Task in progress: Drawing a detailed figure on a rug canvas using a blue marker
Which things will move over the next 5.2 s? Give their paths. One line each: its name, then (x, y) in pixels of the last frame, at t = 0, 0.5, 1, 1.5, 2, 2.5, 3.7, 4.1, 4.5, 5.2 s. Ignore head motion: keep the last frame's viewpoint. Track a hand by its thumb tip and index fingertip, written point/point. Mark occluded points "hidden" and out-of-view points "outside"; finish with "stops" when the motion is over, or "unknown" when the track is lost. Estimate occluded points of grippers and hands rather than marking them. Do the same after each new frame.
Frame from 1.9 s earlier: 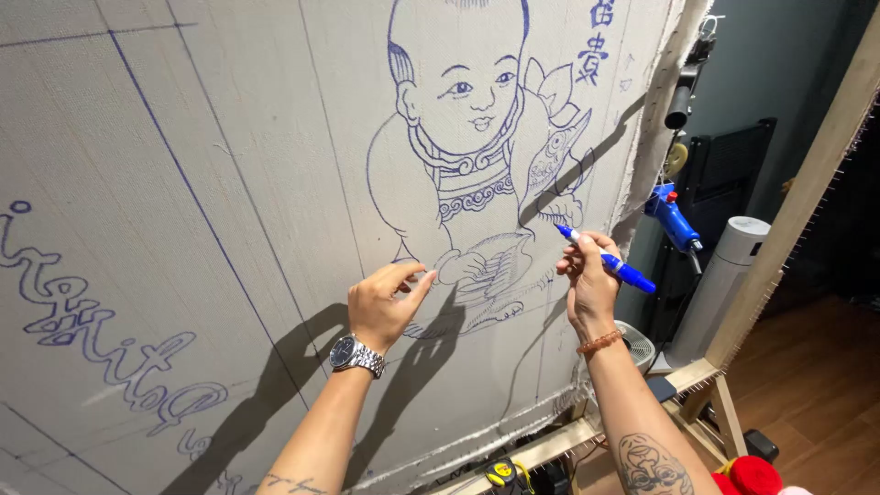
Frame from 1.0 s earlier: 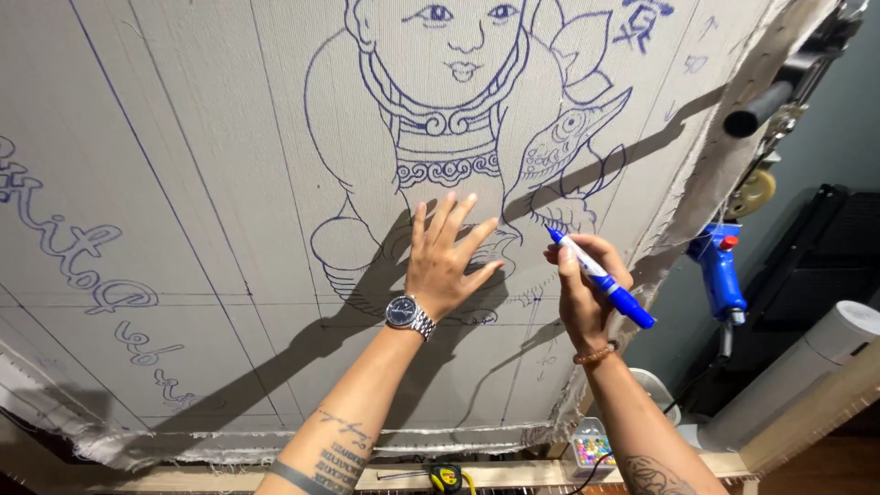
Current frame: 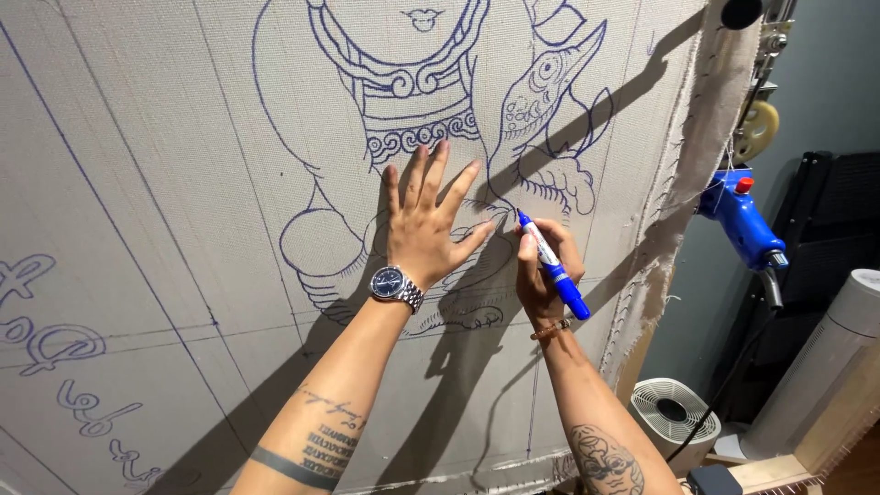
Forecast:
blue marker: (553, 264) (544, 264) (541, 263) (535, 260) (529, 261) (539, 267) (528, 255) (531, 253) (555, 265) (545, 260)
left hand: (494, 226)/(477, 163) (492, 240)/(474, 163) (486, 245)/(474, 163) (484, 245)/(472, 163) (479, 243)/(471, 163) (481, 244)/(471, 162) (476, 243)/(471, 162) (481, 243)/(470, 162) (486, 246)/(470, 164) (470, 207)/(474, 163)
right hand: (525, 232)/(533, 222) (518, 233)/(526, 222) (514, 233)/(522, 223) (509, 231)/(515, 221) (498, 235)/(504, 224) (506, 240)/(510, 230) (502, 226)/(508, 214) (506, 225)/(512, 215) (530, 233)/(533, 225) (515, 231)/(522, 221)

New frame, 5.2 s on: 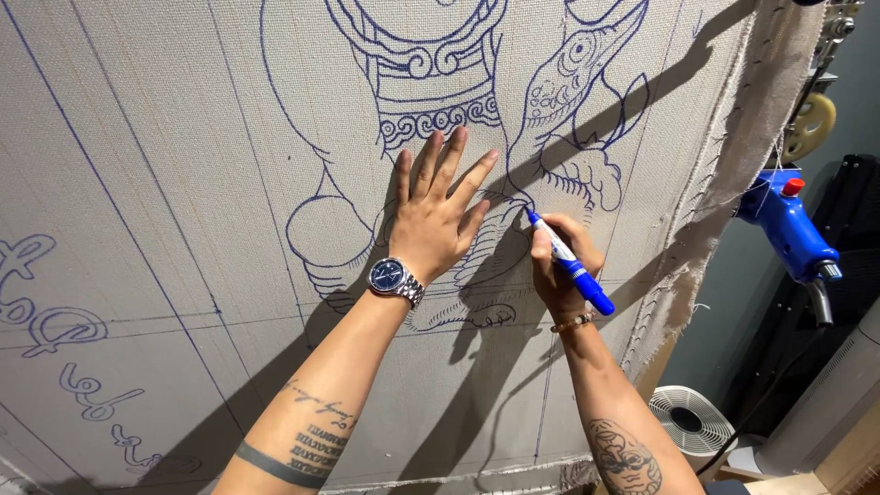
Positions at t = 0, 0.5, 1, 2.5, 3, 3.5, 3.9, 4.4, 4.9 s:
blue marker: (569, 261) (570, 261) (565, 261) (585, 283) (579, 296) (548, 335) (518, 347) (518, 339) (510, 334)
left hand: (490, 201)/(497, 152) (489, 202)/(498, 153) (489, 201)/(497, 153) (491, 203)/(498, 155) (490, 203)/(497, 155) (485, 219)/(494, 173) (454, 320)/(417, 261) (447, 322)/(395, 256) (446, 321)/(395, 254)
right hand: (538, 228)/(546, 217) (537, 233)/(546, 216) (529, 232)/(535, 219) (548, 259)/(548, 250) (540, 271)/(542, 265) (515, 308)/(517, 297) (484, 320)/(491, 307) (498, 306)/(504, 295) (487, 302)/(495, 291)

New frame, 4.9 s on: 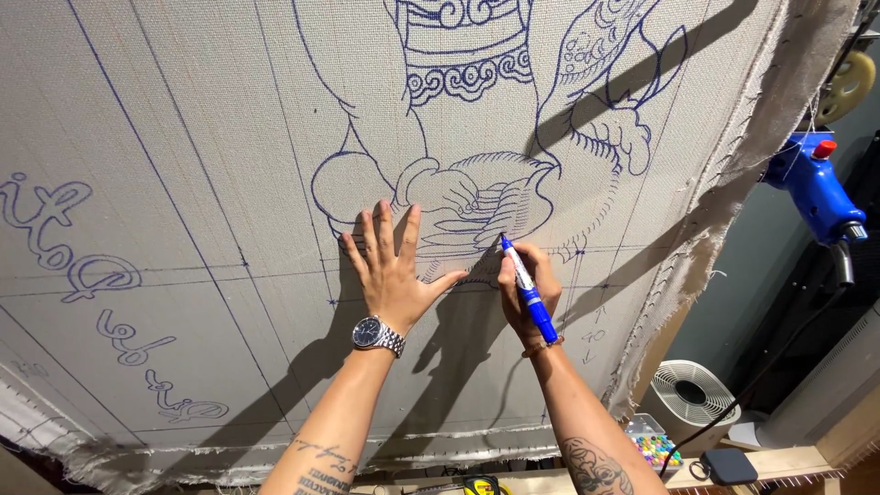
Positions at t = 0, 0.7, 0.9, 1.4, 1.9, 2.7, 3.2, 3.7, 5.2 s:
blue marker: (528, 289) (512, 292) (511, 294) (515, 291) (529, 288) (507, 296) (516, 295) (532, 296) (588, 255)
right hand: (506, 258)/(514, 247) (486, 265)/(492, 253) (482, 269)/(486, 257) (491, 264)/(496, 252) (510, 257)/(517, 247) (481, 270)/(486, 259) (491, 268)/(495, 256) (507, 266)/(513, 256) (562, 220)/(572, 211)

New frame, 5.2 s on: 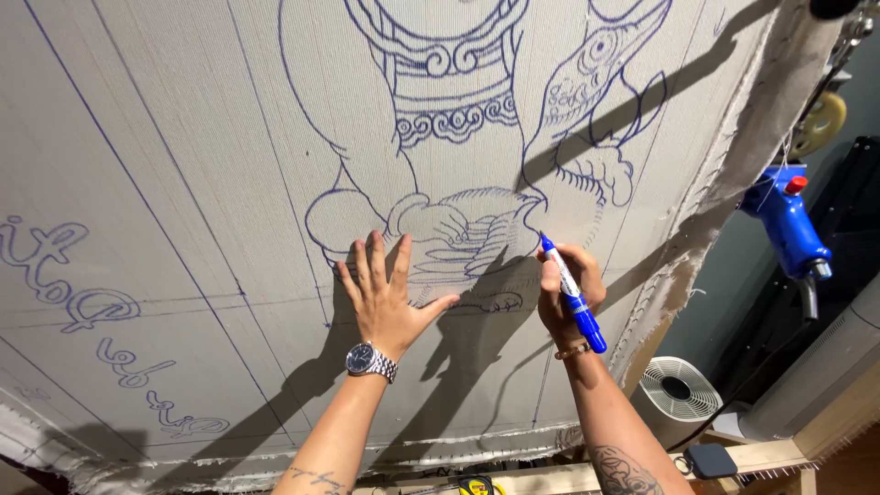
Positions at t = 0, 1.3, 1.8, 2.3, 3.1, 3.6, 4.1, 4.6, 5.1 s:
blue marker: (572, 292) (672, 213) (639, 241) (670, 206) (633, 204) (611, 219) (575, 260) (623, 237) (667, 198)
left hand: (455, 300)/(409, 237) (446, 233)/(460, 215) (400, 241)/(412, 233) (444, 255)/(423, 223) (476, 227)/(462, 178) (475, 229)/(459, 180) (463, 236)/(454, 186) (475, 229)/(457, 183) (483, 222)/(460, 176)
right hand: (547, 257)/(557, 247) (620, 178)/(632, 162) (590, 205)/(607, 183) (614, 170)/(627, 155) (598, 179)/(595, 169) (575, 194)/(583, 179) (541, 228)/(551, 216) (588, 203)/(597, 190) (629, 166)/(640, 149)

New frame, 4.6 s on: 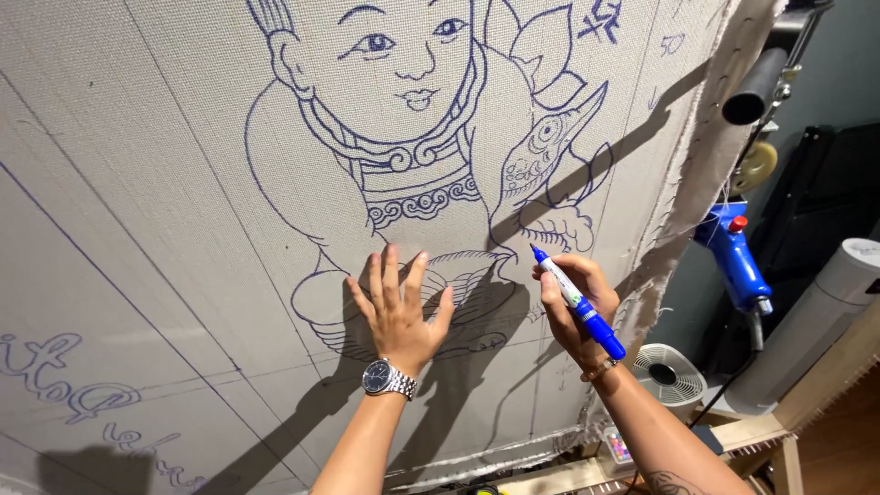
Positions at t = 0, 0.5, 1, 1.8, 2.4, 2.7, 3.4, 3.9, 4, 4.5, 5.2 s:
blue marker: (577, 302) (612, 266) (683, 210) (771, 249) (677, 202) (644, 186) (587, 192) (582, 189) (577, 191) (584, 191) (615, 178)
left hand: (448, 290)/(425, 254) (453, 287)/(426, 253) (467, 240)/(443, 201) (408, 181)/(392, 212) (514, 213)/(472, 143) (513, 224)/(465, 146) (473, 197)/(458, 148) stops
right hand: (544, 272)/(552, 258) (577, 238)/(585, 222) (631, 181)/(640, 162) (732, 206)/(732, 198) (634, 165)/(647, 150) (597, 155)/(610, 141) (542, 168)/(552, 152) (540, 168)/(546, 151) (533, 170)/(543, 152) (540, 167)/(547, 152) (574, 148)/(586, 134)

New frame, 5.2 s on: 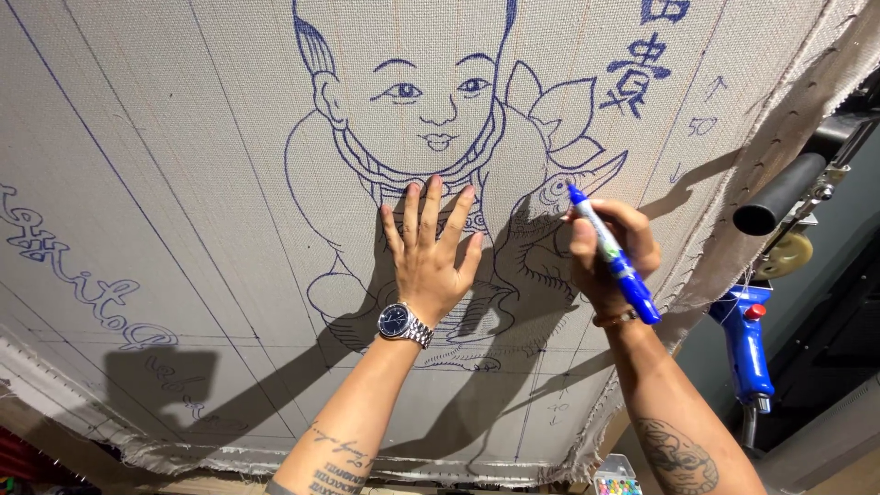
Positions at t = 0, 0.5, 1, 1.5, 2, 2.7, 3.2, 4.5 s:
blue marker: (612, 253) (643, 315) (643, 311) (668, 284) (643, 257) (634, 243) (638, 258) (669, 238)
left hand: (480, 236)/(473, 192) (490, 267)/(471, 217) (477, 269)/(459, 221) stops
right hand: (577, 216)/(593, 205) (609, 279)/(621, 270) (607, 275)/(619, 265) (635, 248)/(641, 232) (605, 220)/(622, 207) (600, 211)/(614, 198) (593, 230)/(606, 219) (638, 201)/(654, 189)

